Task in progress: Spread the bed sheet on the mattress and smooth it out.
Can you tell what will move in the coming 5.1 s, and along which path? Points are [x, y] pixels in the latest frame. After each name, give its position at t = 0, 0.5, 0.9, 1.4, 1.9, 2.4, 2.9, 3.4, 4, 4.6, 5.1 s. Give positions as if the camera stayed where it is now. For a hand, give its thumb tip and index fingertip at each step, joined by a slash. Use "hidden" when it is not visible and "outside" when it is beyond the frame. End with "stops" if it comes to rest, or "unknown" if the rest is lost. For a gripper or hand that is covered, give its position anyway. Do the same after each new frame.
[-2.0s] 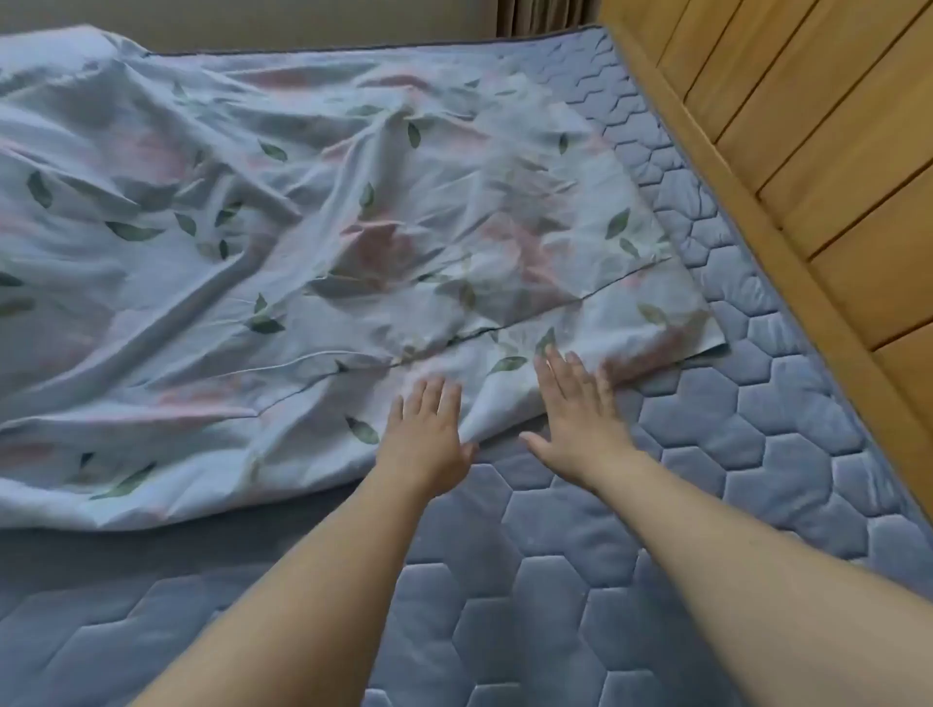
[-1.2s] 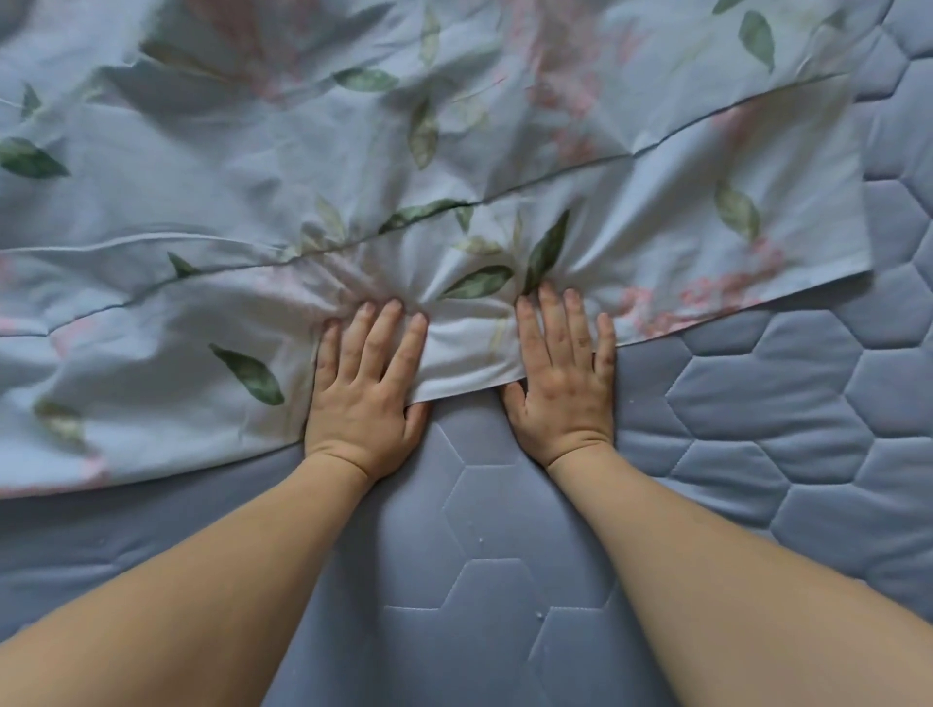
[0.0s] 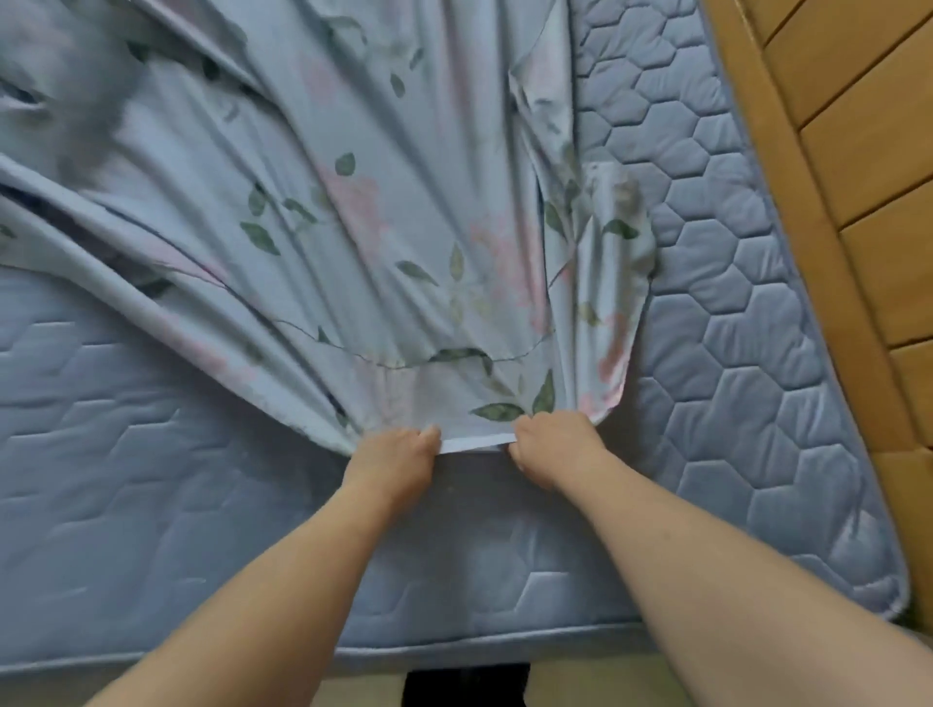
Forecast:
floral bed sheet: [350, 160] [374, 339] [355, 279] [438, 260] [647, 319] [722, 376] [649, 354] [677, 335] [536, 324] [406, 347] [370, 369]
left hand: [423, 450]/[425, 443] outside [539, 597]/[535, 593] [595, 412]/[601, 381] [838, 432]/[848, 402] [843, 489]/[851, 507] [784, 475]/[775, 468] [883, 421]/[881, 428] [632, 543]/[657, 506] [326, 619]/[356, 552] [231, 608]/[262, 562]
right hand: [521, 430]/[523, 425] outside [728, 597]/[719, 583] [685, 466]/[694, 495] [918, 631]/outside outside [910, 656]/[897, 631] [920, 622]/[874, 615] [724, 616]/[742, 579] [447, 677]/[449, 634] [418, 638]/[416, 610]

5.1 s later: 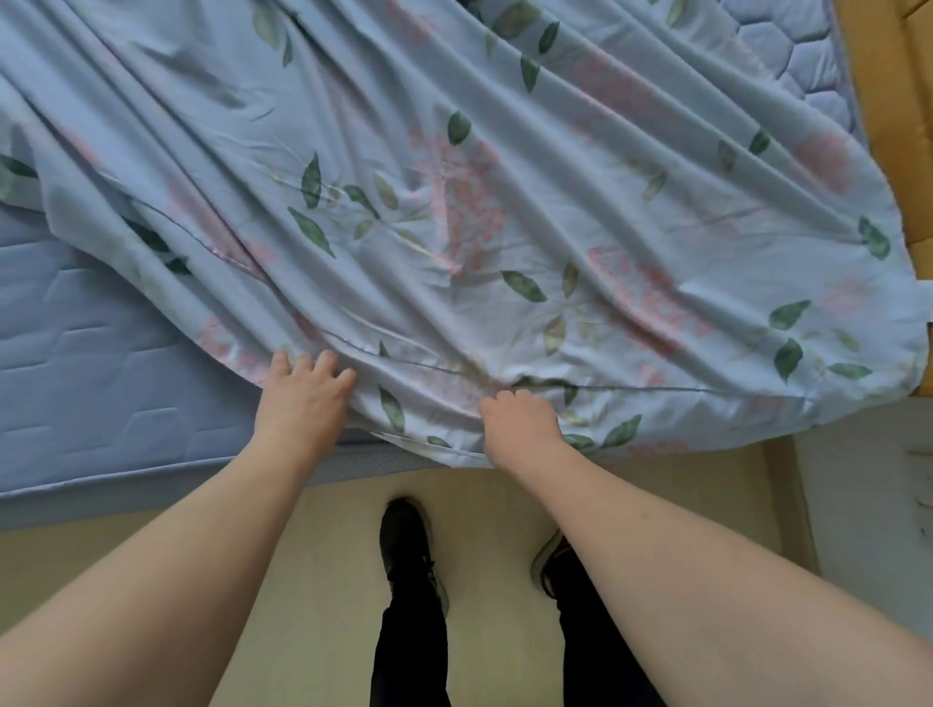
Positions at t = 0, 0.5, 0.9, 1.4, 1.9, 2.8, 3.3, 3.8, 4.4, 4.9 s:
floral bed sheet: [437, 175] [424, 182] [418, 238] [336, 161] [252, 174] [31, 241] outside outside outside outside
left hand: [325, 410]/[343, 375] [315, 432]/[314, 431] [318, 515]/[316, 516] [169, 477]/[196, 461] [56, 398]/[99, 338] outside outside outside outside outside
right hand: [498, 422]/[490, 406] [467, 484]/[470, 484] [496, 530]/[499, 532] [347, 488]/[348, 483] [148, 444]/[178, 403] [109, 612]/[140, 592] outside outside outside outside

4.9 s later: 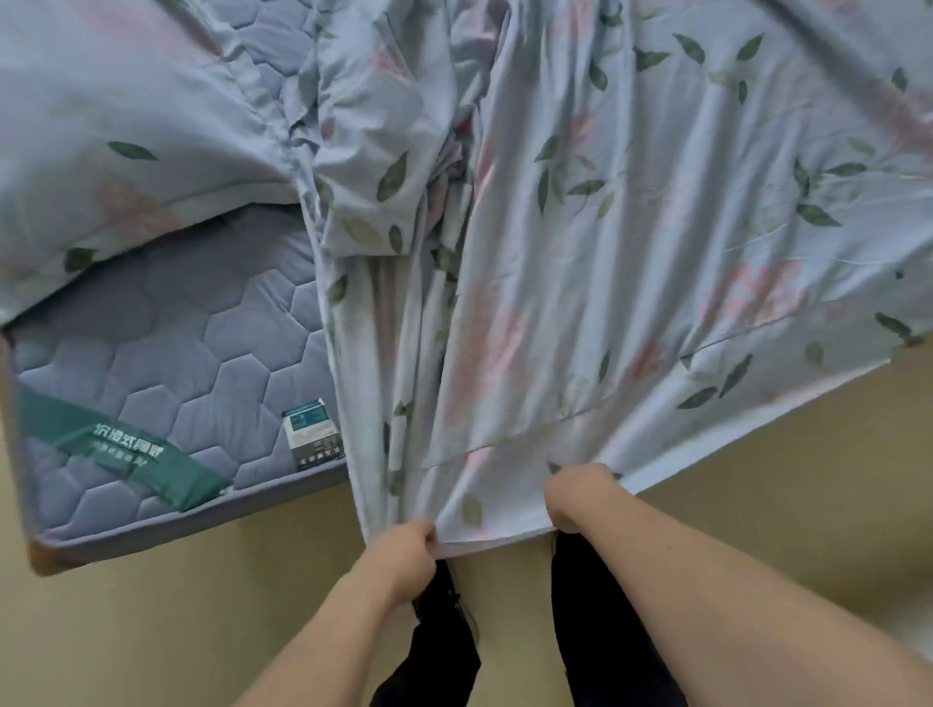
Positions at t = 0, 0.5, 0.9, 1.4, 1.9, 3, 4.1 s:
floral bed sheet: [641, 189] [592, 152] [600, 187] [580, 183] [521, 219] [507, 253] [379, 301]
left hand: [421, 547]/[431, 545] [286, 397]/[314, 366] [315, 320]/[348, 289] [190, 430]/[209, 415] [127, 528]/[122, 531] [111, 382]/[130, 357] outside
right hand: [568, 505]/[559, 494] [365, 412]/[370, 404] [365, 379]/[365, 365] [257, 470]/[253, 493] [220, 558]/[235, 549] [95, 492]/[133, 468] outside

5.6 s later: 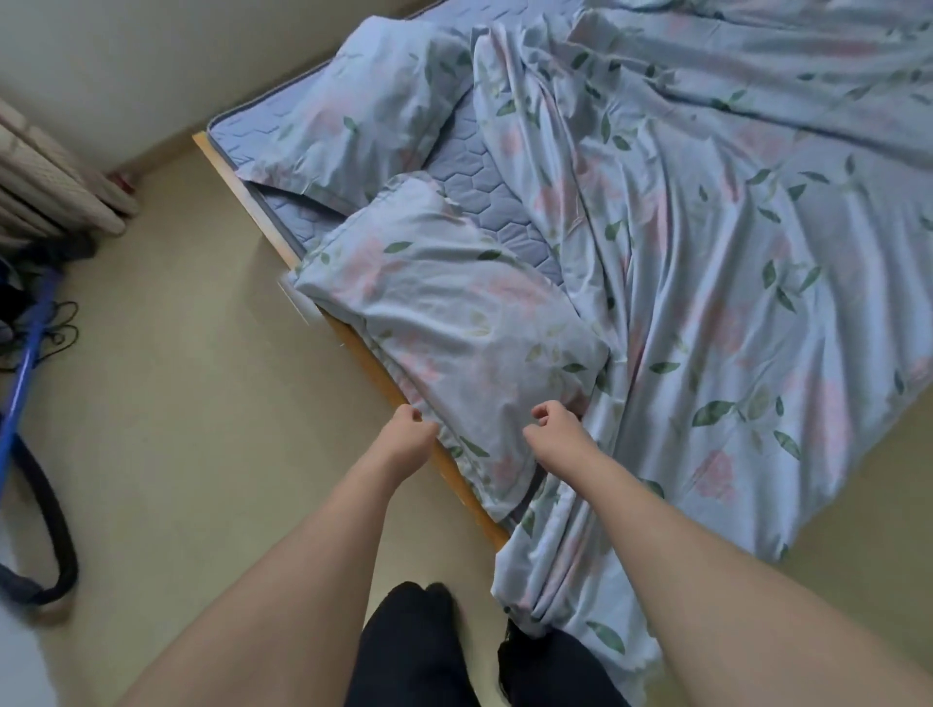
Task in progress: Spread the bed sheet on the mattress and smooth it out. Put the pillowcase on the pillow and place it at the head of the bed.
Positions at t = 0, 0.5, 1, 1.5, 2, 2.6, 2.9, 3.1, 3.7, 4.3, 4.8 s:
floral bed sheet: [729, 233] [729, 233] [729, 233] [729, 233] [729, 233] [729, 233] [729, 233] [729, 233] [729, 233] [634, 247] [619, 256]
floral pillow: [452, 328] [453, 319] [457, 326] [474, 310] [752, 224] [774, 357] [773, 351] [770, 355] [786, 368] stops
left hand: [431, 420]/[422, 415] [459, 323]/[431, 367] [454, 343]/[428, 366] [416, 238]/[401, 235] [830, 81]/[814, 72] [734, 354]/[732, 330] [733, 343]/[732, 318] [733, 341]/[730, 317] [714, 357]/[718, 330] [574, 362]/[566, 343] [554, 344]/[560, 354]
right hand: [527, 425]/[533, 410] [484, 336]/[517, 307] [496, 332]/[515, 331] [502, 240]/[511, 243] outside/[913, 212] [759, 386]/[782, 386] [763, 373]/[793, 368] [769, 369]/[796, 365] [738, 395]/[767, 395] [541, 430]/[565, 433] [538, 433]/[536, 440]

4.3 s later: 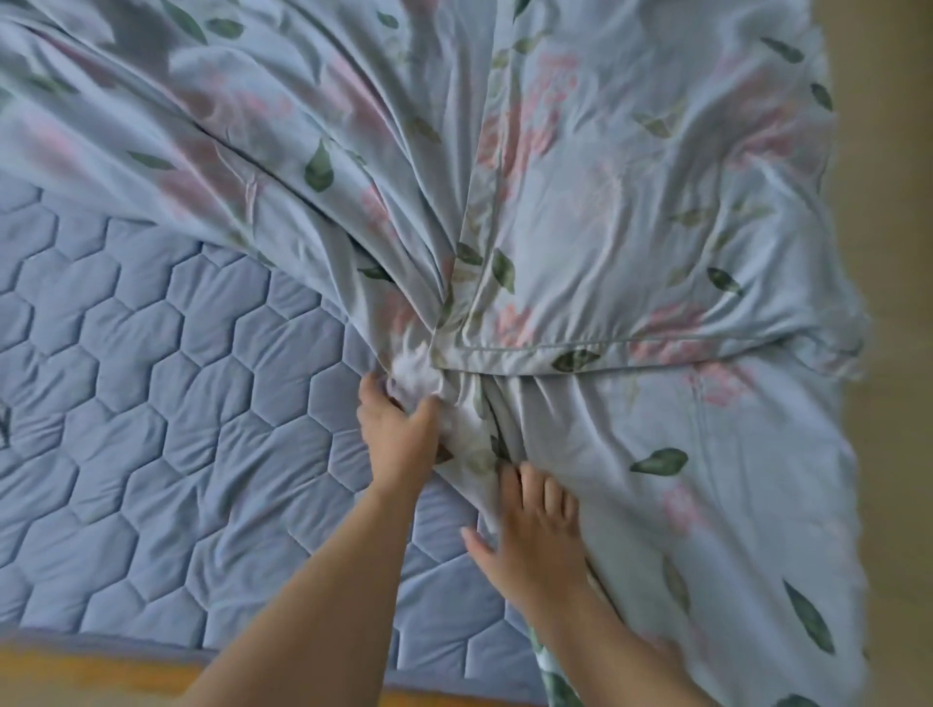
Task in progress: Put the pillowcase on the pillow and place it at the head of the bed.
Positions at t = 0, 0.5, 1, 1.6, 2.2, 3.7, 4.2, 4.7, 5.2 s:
floral bed sheet: [350, 160] [354, 192] [344, 331] [320, 446] [166, 523] [129, 371] outside outside outside
left hand: [433, 395]/[399, 374] [380, 410]/[403, 413] [332, 546]/[340, 543] outside outside [56, 540]/[93, 526] outside outside outside
right hand: [476, 535]/[509, 497] [478, 556]/[483, 552] outside/[449, 651] outside outside [106, 683]/[127, 686] outside outside outside

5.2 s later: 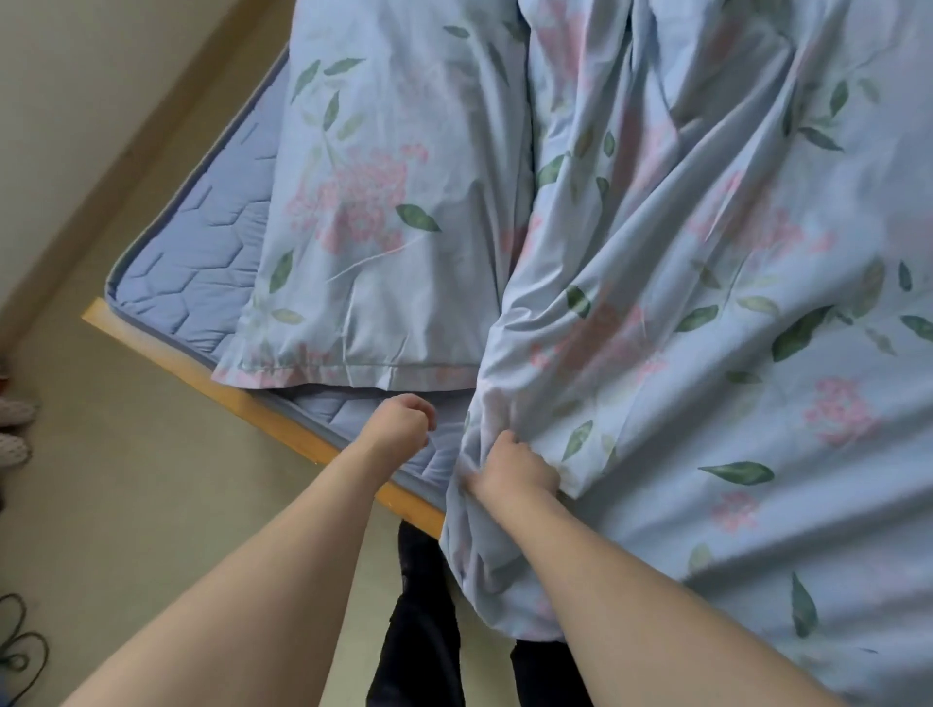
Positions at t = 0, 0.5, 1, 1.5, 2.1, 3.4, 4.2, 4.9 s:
floral bed sheet: [744, 277] [839, 303] [767, 316] [594, 252] [576, 157] stops
floral pillow: [394, 189] [394, 189] [394, 189] [394, 189] [394, 189] outside hidden [791, 374]
left hand: [409, 422]/[434, 422] [544, 384]/[552, 390] [506, 358]/[505, 366] [301, 366]/[303, 378] [226, 329]/[228, 331] outside unknown
right hand: [477, 464]/[507, 443] [667, 468]/[675, 451] [516, 475]/[514, 476] [350, 478]/[358, 487] [329, 311]/[329, 315] outside unknown

